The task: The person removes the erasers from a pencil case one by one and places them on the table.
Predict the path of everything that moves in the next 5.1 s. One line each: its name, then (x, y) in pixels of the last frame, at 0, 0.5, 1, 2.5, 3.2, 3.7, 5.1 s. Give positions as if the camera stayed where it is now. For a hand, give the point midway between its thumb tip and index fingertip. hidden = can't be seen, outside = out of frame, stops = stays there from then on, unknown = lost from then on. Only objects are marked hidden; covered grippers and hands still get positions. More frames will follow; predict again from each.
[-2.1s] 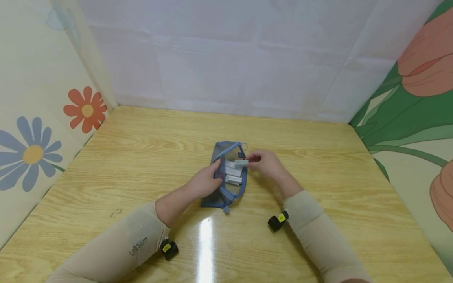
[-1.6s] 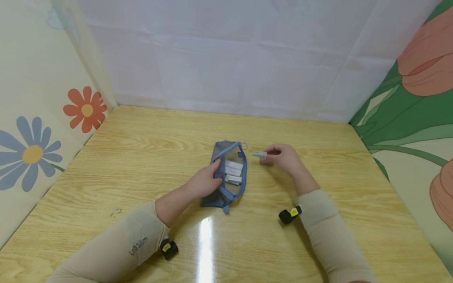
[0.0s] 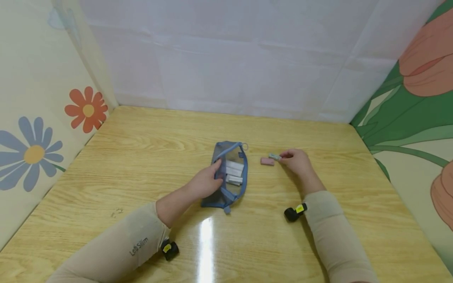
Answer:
thin white eraser: (234, 179) (234, 179) (234, 179) (235, 179) (251, 166) (272, 159) (280, 163)
right hand: (272, 158) (272, 156) (250, 160) (232, 179) (248, 167) (268, 160) (276, 164)

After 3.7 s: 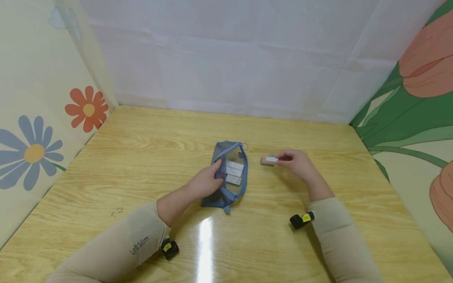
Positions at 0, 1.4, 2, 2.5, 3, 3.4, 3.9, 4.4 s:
thin white eraser: (272, 160) (280, 164) stops
right hand: (268, 160) (276, 164) (268, 158) (244, 165) (233, 177) (233, 180) (231, 184) (232, 184)

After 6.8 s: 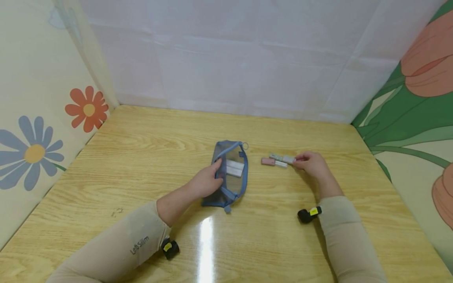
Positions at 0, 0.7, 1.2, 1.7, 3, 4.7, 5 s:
long white eraser: (235, 165) (235, 165) (235, 165) (235, 165) (235, 165) (266, 151) (278, 148)
right hand: (287, 160) (288, 158) (271, 154) (246, 158) (234, 166) (267, 154) (279, 151)

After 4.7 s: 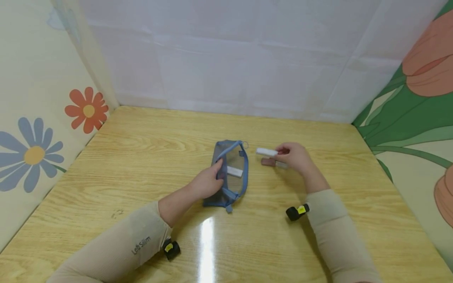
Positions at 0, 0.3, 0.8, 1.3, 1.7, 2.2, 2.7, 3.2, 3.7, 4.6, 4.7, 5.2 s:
long white eraser: (267, 152) (279, 149) (285, 151) stops
long white eraser: (235, 171) (235, 171) (235, 171) (235, 171) (235, 171) (235, 171) (235, 171) (235, 171) (235, 171) (237, 170) (237, 169) (245, 165)
right hand: (267, 154) (280, 151) (285, 153) (284, 155) (284, 153) (275, 148) (248, 157) (236, 166) (230, 174) (232, 173) (233, 172) (245, 165)

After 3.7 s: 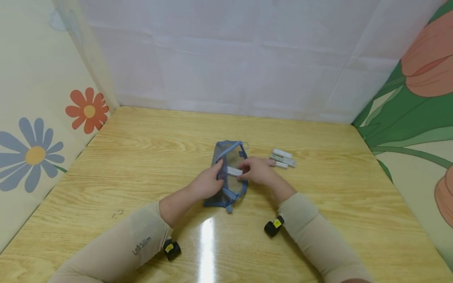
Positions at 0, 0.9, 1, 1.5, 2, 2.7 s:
long white eraser: (235, 171) (237, 170) (237, 170) (245, 165) (269, 160) (274, 169)
right hand: (230, 174) (233, 173) (233, 172) (245, 165) (268, 161) (274, 171)

